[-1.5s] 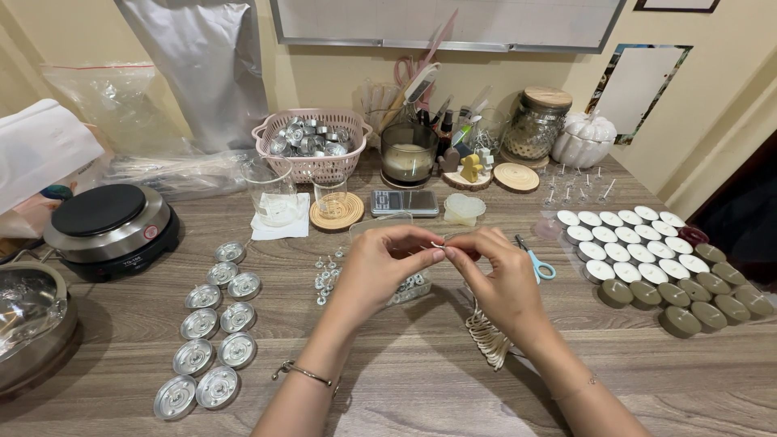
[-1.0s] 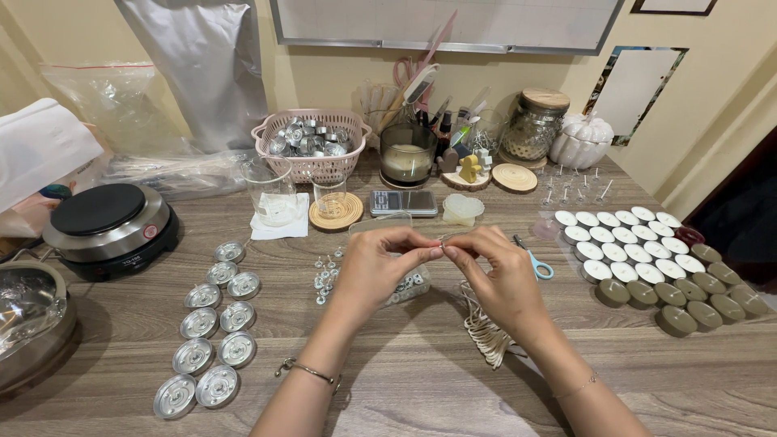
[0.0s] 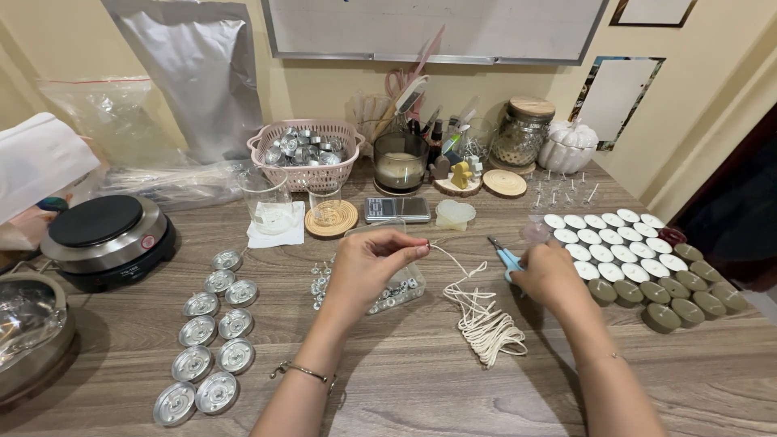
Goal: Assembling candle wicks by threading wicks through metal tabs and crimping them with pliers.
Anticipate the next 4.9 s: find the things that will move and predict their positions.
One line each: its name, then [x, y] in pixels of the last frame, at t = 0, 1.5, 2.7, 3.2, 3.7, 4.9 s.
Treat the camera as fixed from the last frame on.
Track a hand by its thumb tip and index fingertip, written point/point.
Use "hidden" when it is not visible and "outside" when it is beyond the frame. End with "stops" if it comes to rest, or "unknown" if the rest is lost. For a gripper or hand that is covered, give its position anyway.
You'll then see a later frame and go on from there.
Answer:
light blue handled pliers: [509, 261] [439, 269] [442, 264] [442, 270] [501, 241] [516, 269]
bundle of white wick string: [488, 325] [483, 344] [484, 343] [484, 339] [488, 325] [481, 341]
small metal wick tab: [430, 245] [416, 232] [420, 231] [421, 230] hidden hidden
left hand: [421, 252]/[424, 247] [408, 234]/[411, 229] [413, 237]/[416, 230] [413, 236]/[417, 229] [315, 247]/[312, 246] [379, 276]/[381, 277]
right hand: [512, 279]/[525, 267] [439, 270]/[418, 284] [445, 269]/[416, 283] [437, 279]/[418, 278] [492, 256]/[506, 238] [427, 293]/[435, 292]

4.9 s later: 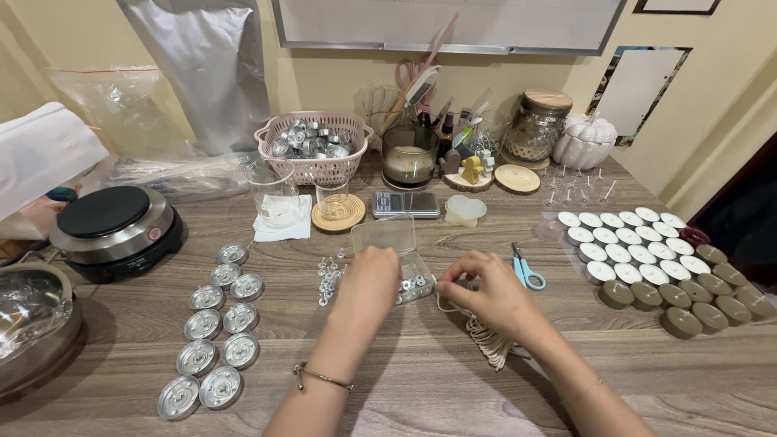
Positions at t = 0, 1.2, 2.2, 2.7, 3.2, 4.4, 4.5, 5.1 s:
left hand: [386, 271]/[389, 273] [396, 262]/[400, 261] [400, 273]/[402, 271] [420, 247]/[419, 246] [435, 256]/[439, 253] [445, 260]/[447, 249] stops
right hand: [435, 290]/[444, 289] [484, 243]/[482, 240] [454, 265]/[452, 258] [448, 267]/[447, 260] [451, 265]/[451, 260] [452, 258]/[447, 258] stops

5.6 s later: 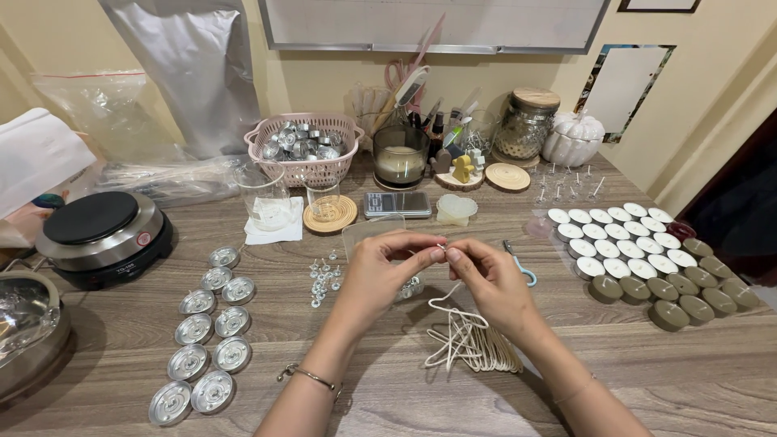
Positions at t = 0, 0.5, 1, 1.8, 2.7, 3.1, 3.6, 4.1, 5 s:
right hand: [451, 255]/[440, 258] [451, 255]/[440, 261] [449, 255]/[442, 250] [444, 265]/[442, 248] [449, 262]/[445, 243] stops

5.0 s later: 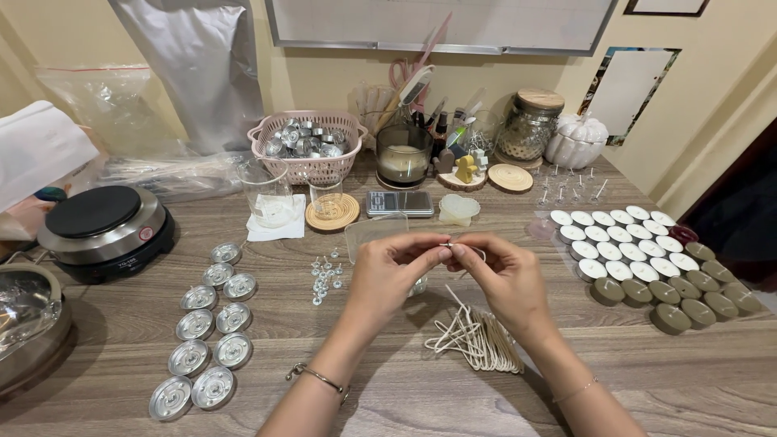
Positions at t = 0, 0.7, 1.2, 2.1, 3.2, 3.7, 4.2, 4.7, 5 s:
left hand: [445, 253]/[450, 241] [449, 256]/[448, 241] [447, 254]/[449, 235] [445, 251]/[442, 229] [444, 249]/[445, 245] [430, 233]/[433, 217] [432, 236]/[441, 228] [435, 242]/[450, 234] [444, 244]/[448, 234]

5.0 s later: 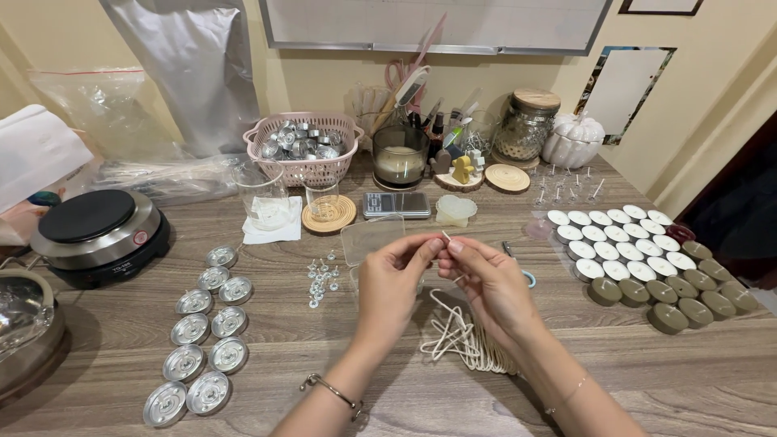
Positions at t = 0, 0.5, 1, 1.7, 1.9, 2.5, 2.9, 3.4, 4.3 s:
right hand: [459, 245]/[443, 241] [461, 244]/[447, 234] [459, 247]/[452, 240] [452, 253]/[442, 245] [452, 256]/[444, 250] [449, 253]/[443, 247] [441, 261]/[439, 240] [449, 251]/[446, 233] [451, 256]/[445, 247]

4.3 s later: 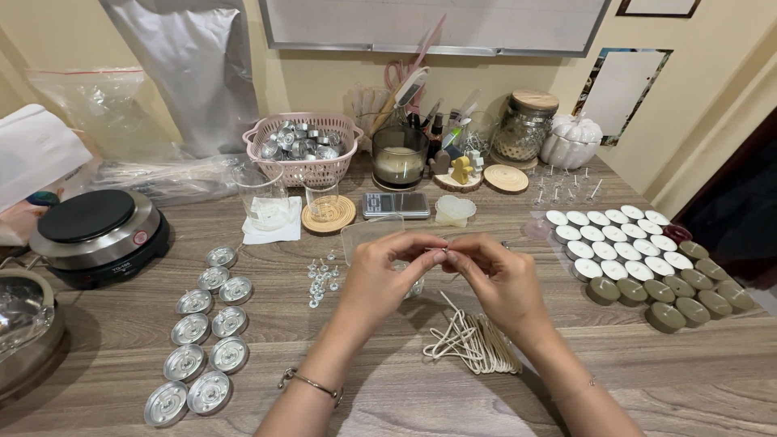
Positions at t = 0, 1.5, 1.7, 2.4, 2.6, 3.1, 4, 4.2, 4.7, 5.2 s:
light blue handled pliers: hidden [478, 252] [451, 264] [448, 263] [447, 268] [445, 273] [478, 249] [480, 249] [481, 270] [490, 276]
small metal wick tab: [444, 250] [423, 235] [420, 231] [425, 234] [424, 234] [424, 237] hidden hidden hidden hidden
left hand: [443, 256]/[445, 246] [420, 241]/[421, 236] [414, 235]/[416, 230] [419, 240]/[420, 233] [418, 239]/[420, 233] [418, 242]/[420, 235] [303, 244]/[305, 239] [294, 255]/[295, 260] [297, 294]/[288, 287] [358, 277]/[362, 274]
right hand: [453, 257]/[447, 248] [477, 264]/[463, 243] [451, 276]/[429, 280] [452, 271]/[426, 284] [450, 274]/[425, 283] [448, 288]/[426, 278] [474, 262]/[469, 239] [471, 268]/[483, 233] [475, 282]/[490, 260] [470, 271]/[473, 271]

